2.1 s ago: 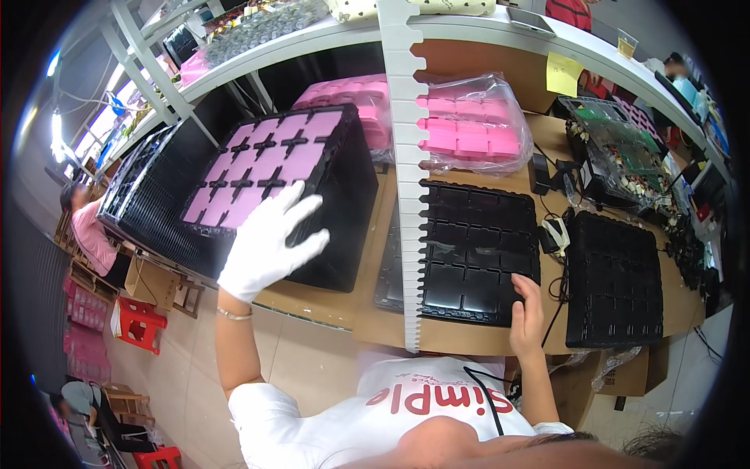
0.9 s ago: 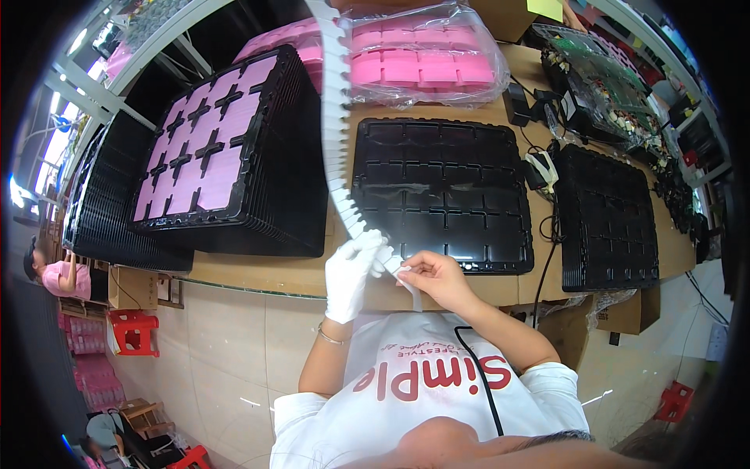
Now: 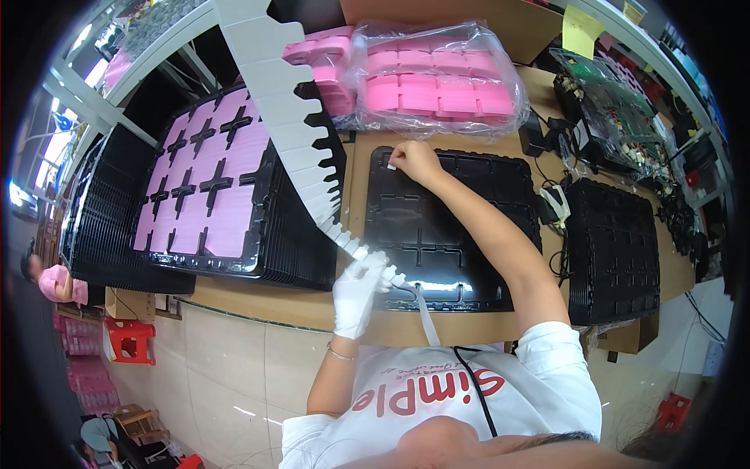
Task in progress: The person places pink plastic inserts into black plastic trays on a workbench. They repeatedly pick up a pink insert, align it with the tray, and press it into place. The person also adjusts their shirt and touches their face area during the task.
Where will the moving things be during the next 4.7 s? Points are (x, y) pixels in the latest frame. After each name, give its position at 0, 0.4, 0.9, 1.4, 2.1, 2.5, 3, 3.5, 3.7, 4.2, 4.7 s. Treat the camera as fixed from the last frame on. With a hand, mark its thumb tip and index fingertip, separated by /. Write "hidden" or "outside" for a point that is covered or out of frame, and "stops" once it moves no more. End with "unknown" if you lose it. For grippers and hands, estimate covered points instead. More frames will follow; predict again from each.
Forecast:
long white strip of adhesive tabs: (308, 164) (322, 166) (323, 167) (317, 169) (297, 177) (288, 181) (290, 178) (300, 175) (298, 176) (300, 177) (310, 186)
small white adhesive tab: hidden hidden hidden (431, 224) (502, 179) (503, 174) (504, 175) (502, 174) (503, 174) (503, 174) hidden
left hand: (380, 260)/(381, 255) (384, 262)/(384, 257) (382, 262)/(384, 256) (378, 259)/(380, 256) (395, 261)/(395, 257) (394, 263)/(394, 261) (393, 263)/(394, 260) (396, 263)/(397, 260) (395, 264)/(396, 260) (393, 264)/(392, 256) (385, 281)/(385, 277)
right hand: (393, 161)/(396, 159) (396, 159)/(400, 157) (396, 159)/(400, 157) (423, 210)/(413, 219) (506, 179)/(508, 179) (504, 174)/(509, 171) (505, 172)/(512, 171) (504, 170)/(510, 170) (505, 171)/(512, 171) (502, 174)/(507, 173) (456, 234)/(441, 233)

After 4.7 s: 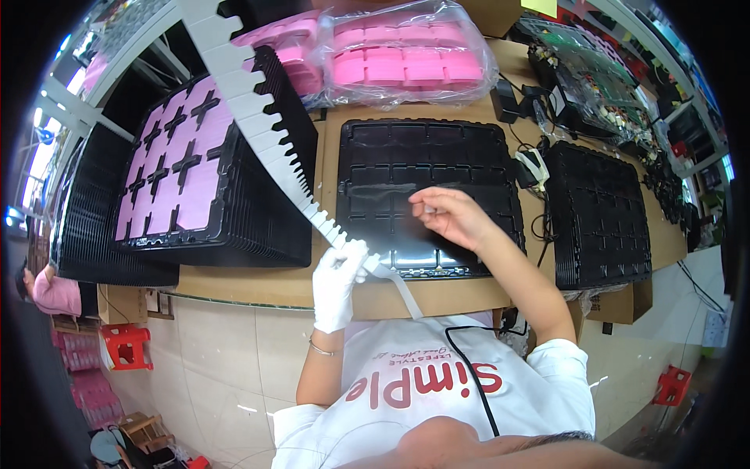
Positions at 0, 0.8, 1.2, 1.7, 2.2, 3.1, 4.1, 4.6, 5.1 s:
long white strip of adhesive tabs: (275, 158) (255, 170) (279, 182) (286, 178) (302, 179) (334, 169) (300, 161) (301, 167) (387, 163)
small white adhesive tab: hidden hidden hidden (374, 239) (356, 256) (396, 228) (521, 261) (503, 263) (472, 281)
left hand: (360, 251)/(360, 247) (337, 267)/(336, 266) (322, 278)/(322, 280) (328, 274)/(328, 275) (333, 281)/(332, 280) (347, 285)/(345, 280) (354, 289)/(354, 277) (356, 289)/(358, 277) (396, 295)/(396, 290)
right hand: (428, 199)/(414, 199) (426, 215)/(426, 212) (361, 246)/(364, 246) (386, 235)/(374, 225) (384, 264)/(359, 241) (404, 231)/(392, 217) (527, 259)/(530, 257) (510, 263)/(514, 261) (481, 289)/(501, 239)

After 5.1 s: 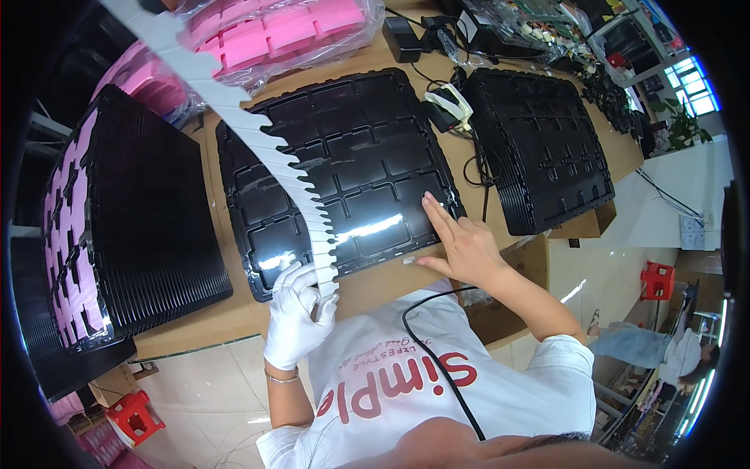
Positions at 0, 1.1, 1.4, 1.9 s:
long white strip of adhesive tabs: (272, 156) (220, 183) (218, 186) (174, 220)
left hand: (329, 299)/(326, 296) (326, 298)/(323, 291) (322, 299)/(321, 289) (278, 313)/(264, 295)
right hand: (424, 261)/(431, 201) (438, 244)/(434, 203) (455, 228)/(451, 217) (410, 267)/(415, 262)

